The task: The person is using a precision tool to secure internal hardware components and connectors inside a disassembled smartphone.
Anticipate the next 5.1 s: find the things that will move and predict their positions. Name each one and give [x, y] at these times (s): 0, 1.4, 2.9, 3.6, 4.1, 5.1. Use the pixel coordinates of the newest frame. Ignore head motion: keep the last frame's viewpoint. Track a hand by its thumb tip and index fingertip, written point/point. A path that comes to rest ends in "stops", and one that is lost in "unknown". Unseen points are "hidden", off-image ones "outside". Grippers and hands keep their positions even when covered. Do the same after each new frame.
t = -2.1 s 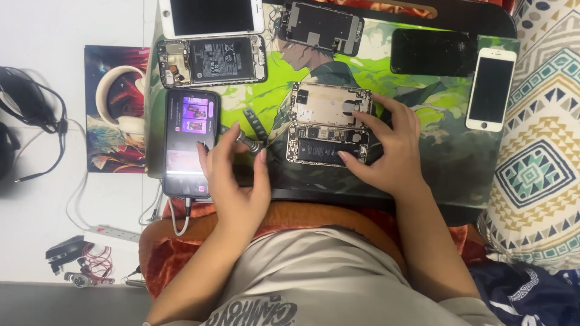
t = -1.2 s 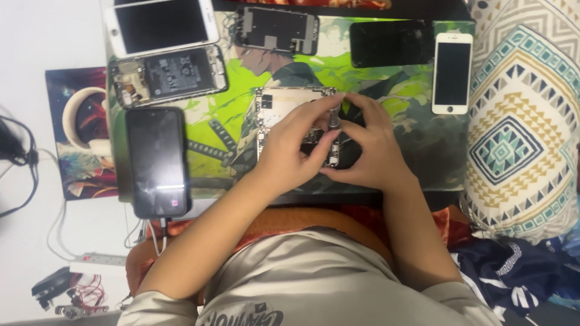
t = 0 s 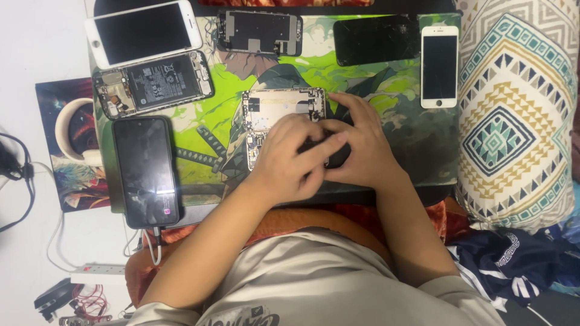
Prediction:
silver precision screwdriver: [324, 136] [324, 140] [314, 125] [321, 129] [325, 134] [327, 143]
left hand: [317, 152]/[346, 138] [313, 157]/[355, 139] [320, 135]/[318, 105] [327, 138]/[327, 111] [331, 142]/[335, 120] [335, 150]/[349, 140]

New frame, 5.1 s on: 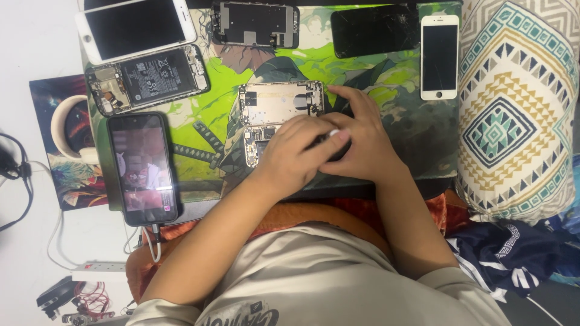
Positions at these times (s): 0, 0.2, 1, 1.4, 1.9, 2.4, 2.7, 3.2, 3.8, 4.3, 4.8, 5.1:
silver precision screwdriver: [326, 137] [332, 148] [328, 141] [322, 137] [314, 131] [315, 125] [315, 121] [317, 119] [313, 109] [308, 109] [311, 112] [301, 110]
left hand: [334, 144]/[348, 134] [346, 156]/[359, 151] [321, 154]/[357, 141] [317, 154]/[350, 137] [315, 156]/[347, 133] [328, 145]/[347, 123] [318, 129]/[317, 100] [321, 126]/[324, 97] [318, 124]/[309, 88] [317, 122]/[301, 84] [318, 128]/[304, 91] [316, 122]/[291, 83]
right hand: [306, 160]/[319, 125] [310, 154]/[320, 123] [310, 154]/[317, 124] [310, 154]/[316, 123] [316, 155]/[317, 124] [310, 154]/[318, 124] [306, 163]/[320, 122] [305, 163]/[319, 123] [305, 162]/[322, 128] [305, 162]/[318, 124] [310, 155]/[321, 121] [312, 145]/[322, 129]

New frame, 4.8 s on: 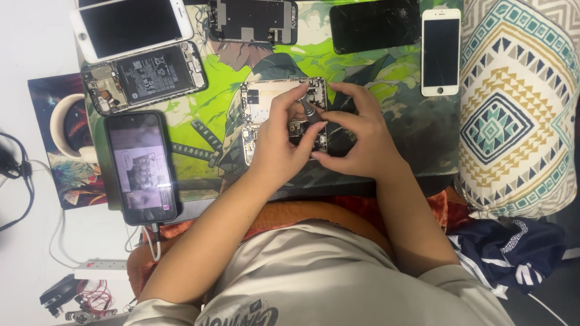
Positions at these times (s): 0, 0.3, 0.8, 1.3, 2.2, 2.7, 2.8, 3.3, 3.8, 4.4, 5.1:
silver precision screwdriver: [309, 110] [299, 107] [243, 97] [286, 108] [310, 124] [324, 146] [323, 146] [322, 142] [319, 134] [280, 119] [313, 128]
left hand: [317, 125]/[302, 88] [314, 120]/[289, 80] [264, 102]/[204, 80] [302, 120]/[273, 84] [318, 136]/[312, 108] [313, 166]/[344, 155] [308, 166]/[340, 153] [312, 162]/[349, 145] [324, 144]/[327, 121] [288, 126]/[258, 102] [319, 140]/[316, 108]
right hand: [309, 152]/[320, 118] [310, 142]/[320, 127] [291, 127]/[291, 101] [298, 163]/[308, 119] [303, 163]/[310, 125] [304, 155]/[308, 120] [302, 156]/[307, 121] [303, 156]/[310, 123] [301, 162]/[307, 121] [304, 121]/[301, 119] [304, 162]/[315, 125]

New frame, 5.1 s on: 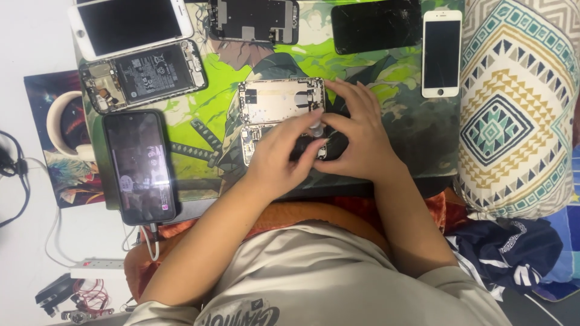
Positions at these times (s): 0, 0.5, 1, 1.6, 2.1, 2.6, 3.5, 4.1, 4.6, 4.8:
silver precision screwdriver: [315, 129] [318, 128] [320, 140] [327, 141] [325, 145] [330, 140] [324, 131] [328, 146] [323, 140] [322, 140]
left hand: [320, 140]/[319, 109] [326, 139]/[325, 110] [315, 153]/[341, 140] [317, 162]/[353, 143] [312, 162]/[347, 142] [322, 160]/[350, 138] [330, 138]/[333, 114] [314, 162]/[352, 149] [310, 165]/[350, 142] [311, 164]/[348, 143]
right hand: [305, 163]/[317, 125] [308, 163]/[320, 128] [308, 162]/[311, 121] [311, 155]/[311, 121] [311, 153]/[309, 122] [309, 158]/[315, 122] [308, 161]/[325, 132] [308, 151]/[317, 128] [308, 156]/[314, 123] [310, 156]/[316, 128]

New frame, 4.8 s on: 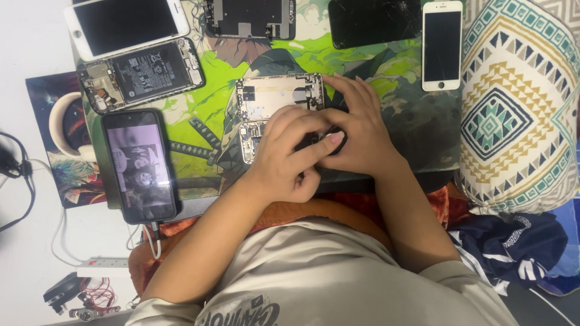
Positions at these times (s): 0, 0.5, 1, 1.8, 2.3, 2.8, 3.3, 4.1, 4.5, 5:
silver precision screwdriver: [321, 136] [328, 143] [325, 141] [316, 127] [314, 127] [312, 128] [295, 120] [297, 119] [316, 128] [317, 129]
left hand: [310, 160]/[347, 138] [317, 160]/[357, 146] [314, 155]/[348, 144] [323, 136]/[319, 113] [326, 150]/[337, 134] [323, 135]/[315, 113] [305, 126]/[288, 101] [312, 128]/[292, 104] [326, 137]/[318, 113] [326, 138]/[322, 115]
right hand: [310, 152]/[315, 124] [305, 149]/[314, 120] [305, 148]/[317, 121] [308, 156]/[320, 126] [305, 160]/[309, 115] [308, 155]/[315, 122] [312, 129]/[316, 128] [301, 166]/[309, 116] [309, 156]/[318, 123] [310, 155]/[317, 124]

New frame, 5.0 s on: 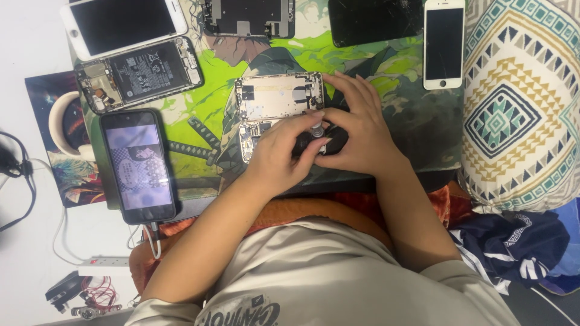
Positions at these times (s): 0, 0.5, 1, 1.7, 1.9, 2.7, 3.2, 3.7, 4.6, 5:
silver precision screwdriver: [316, 129] [314, 131] [320, 154] [319, 146] [313, 141] [296, 125] [262, 115] [256, 117] [299, 119] [302, 121]
left hand: [325, 138]/[320, 114] [322, 140]/[318, 116] [313, 175]/[342, 161] [312, 170]/[344, 150] [308, 161]/[333, 144] [299, 135]/[287, 109] [278, 123]/[242, 101] [269, 126]/[227, 109] [302, 132]/[290, 103] [307, 133]/[302, 107]
right hand: [310, 155]/[316, 123] [308, 156]/[315, 121] [304, 156]/[312, 117] [300, 157]/[310, 119] [303, 152]/[306, 112] [304, 141]/[312, 136] [294, 131]/[295, 119] [294, 115]/[292, 93] [299, 160]/[309, 114] [300, 159]/[311, 114]

